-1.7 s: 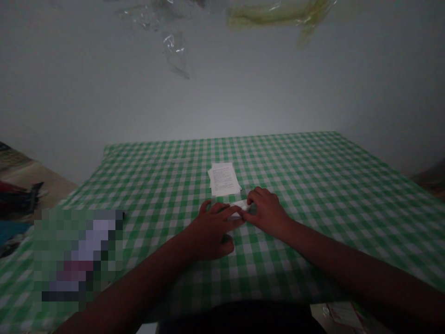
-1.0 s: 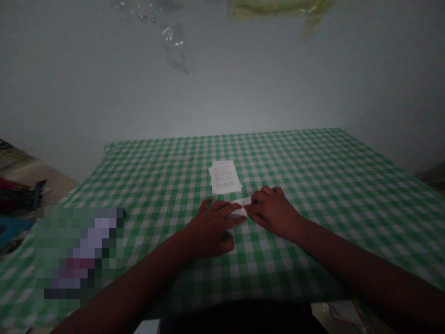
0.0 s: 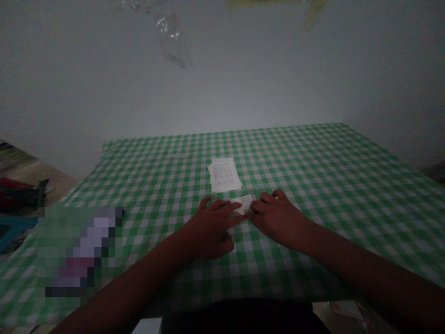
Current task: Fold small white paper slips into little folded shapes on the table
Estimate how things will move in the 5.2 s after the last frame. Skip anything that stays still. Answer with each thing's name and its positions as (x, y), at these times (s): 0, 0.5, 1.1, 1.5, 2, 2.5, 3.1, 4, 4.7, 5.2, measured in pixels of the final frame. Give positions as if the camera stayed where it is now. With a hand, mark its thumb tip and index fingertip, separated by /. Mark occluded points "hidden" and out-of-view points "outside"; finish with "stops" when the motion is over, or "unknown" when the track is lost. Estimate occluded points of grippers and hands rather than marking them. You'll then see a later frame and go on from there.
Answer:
right hand: (254, 220)/(251, 218) (256, 206)/(254, 205) (258, 206)/(256, 205) (253, 219)/(242, 213) (252, 224)/(240, 213) (252, 223)/(242, 212) (254, 224)/(241, 212) (265, 224)/(241, 215) (264, 209)/(253, 205) (248, 212)/(247, 202)

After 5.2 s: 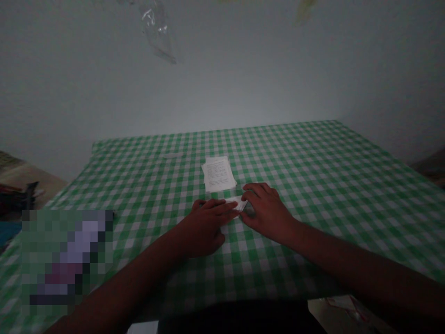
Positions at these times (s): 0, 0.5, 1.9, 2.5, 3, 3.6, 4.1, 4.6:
left hand: (217, 234)/(243, 215) (218, 233)/(242, 214) (219, 233)/(241, 217) (223, 223)/(231, 215) (225, 217)/(232, 211) (223, 221)/(227, 220) (231, 212)/(230, 214) (232, 211)/(230, 212)
right hand: (243, 211)/(242, 202) (244, 210)/(244, 201) (256, 192)/(253, 189) (249, 221)/(236, 215) (243, 225)/(232, 213) (249, 226)/(236, 221) (249, 231)/(240, 228) (246, 225)/(233, 224)

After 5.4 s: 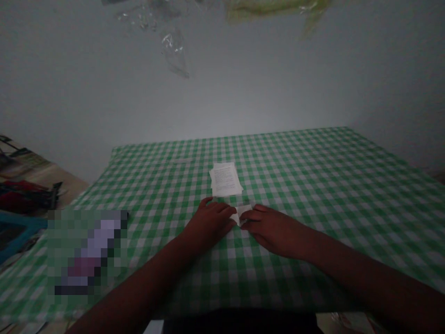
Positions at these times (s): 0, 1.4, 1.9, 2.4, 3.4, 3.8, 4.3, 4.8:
left hand: (232, 224)/(236, 216) (234, 242)/(243, 223) (235, 245)/(243, 224) (235, 244)/(244, 225) (230, 237)/(245, 223) (238, 227)/(242, 223) stops
right hand: (252, 234)/(240, 232) (253, 227)/(236, 220) (254, 229)/(237, 221) (255, 228)/(237, 222) (245, 229)/(241, 221) (252, 230)/(240, 223) (256, 227)/(240, 224) (257, 225)/(238, 221)

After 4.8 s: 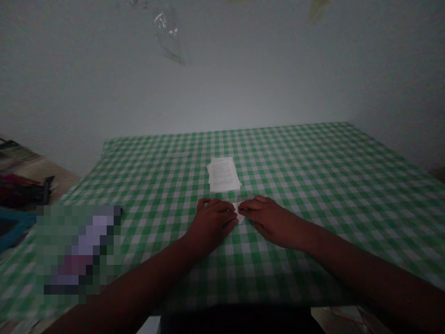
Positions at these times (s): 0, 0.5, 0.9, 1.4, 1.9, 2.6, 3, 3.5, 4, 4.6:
left hand: (236, 221)/(238, 221) (236, 221)/(239, 221) (236, 221)/(238, 220) (235, 220)/(238, 219) (229, 213)/(236, 215) (231, 222)/(237, 218) (230, 226)/(236, 219) (233, 220)/(233, 214) (221, 214)/(230, 212) (227, 218)/(231, 218)
right hand: (255, 220)/(236, 217) (250, 220)/(235, 218) (241, 220)/(238, 219) (239, 223)/(239, 217) (240, 222)/(239, 215) (250, 219)/(237, 214) (250, 224)/(235, 219) (255, 227)/(238, 224) (255, 223)/(242, 222) (255, 223)/(237, 222)

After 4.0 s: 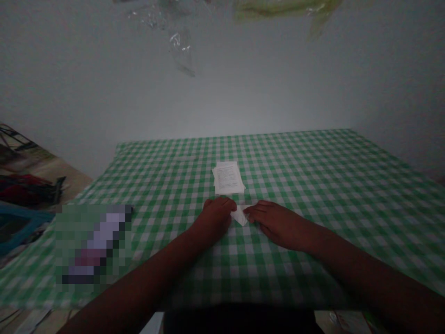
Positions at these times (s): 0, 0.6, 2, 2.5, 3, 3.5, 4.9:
small folded white paper slip: (240, 213) (239, 213) (242, 211) (244, 212) (250, 220) (244, 228) (244, 224)
left hand: (226, 215)/(235, 213) (231, 219)/(235, 219) (242, 223)/(236, 216) (242, 223)/(241, 219) (238, 227)/(248, 226) (236, 228)/(242, 229) (239, 234)/(242, 221)
right hand: (259, 224)/(246, 223) (258, 225)/(241, 224) (248, 217)/(251, 213) (252, 213)/(256, 210) (259, 205)/(249, 203) (250, 219)/(248, 219) (258, 227)/(259, 228)

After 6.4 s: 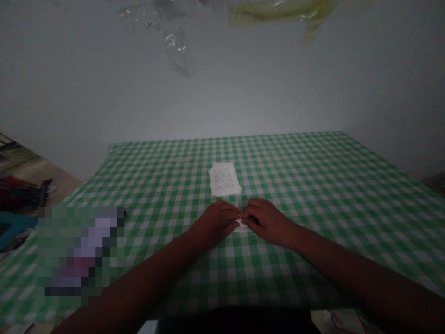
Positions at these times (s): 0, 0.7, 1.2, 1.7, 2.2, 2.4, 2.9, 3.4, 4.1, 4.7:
small folded white paper slip: (241, 224) (236, 210) (234, 212) (233, 210) (235, 209) (236, 208) (236, 210) (242, 215) (246, 217) (247, 217)
left hand: (239, 224)/(244, 221) (235, 212)/(236, 208) (225, 213)/(234, 208) (224, 212)/(234, 205) (227, 213)/(235, 205) (229, 212)/(233, 209) (228, 212)/(234, 208) (234, 227)/(240, 218) (238, 224)/(243, 220) (244, 230)/(243, 215)
right hand: (244, 220)/(244, 222) (246, 227)/(236, 219) (247, 228)/(237, 219) (242, 235)/(231, 223) (242, 234)/(232, 218) (243, 235)/(231, 221) (247, 230)/(237, 217) (256, 220)/(249, 208) (245, 229)/(249, 209) (251, 207)/(254, 200)

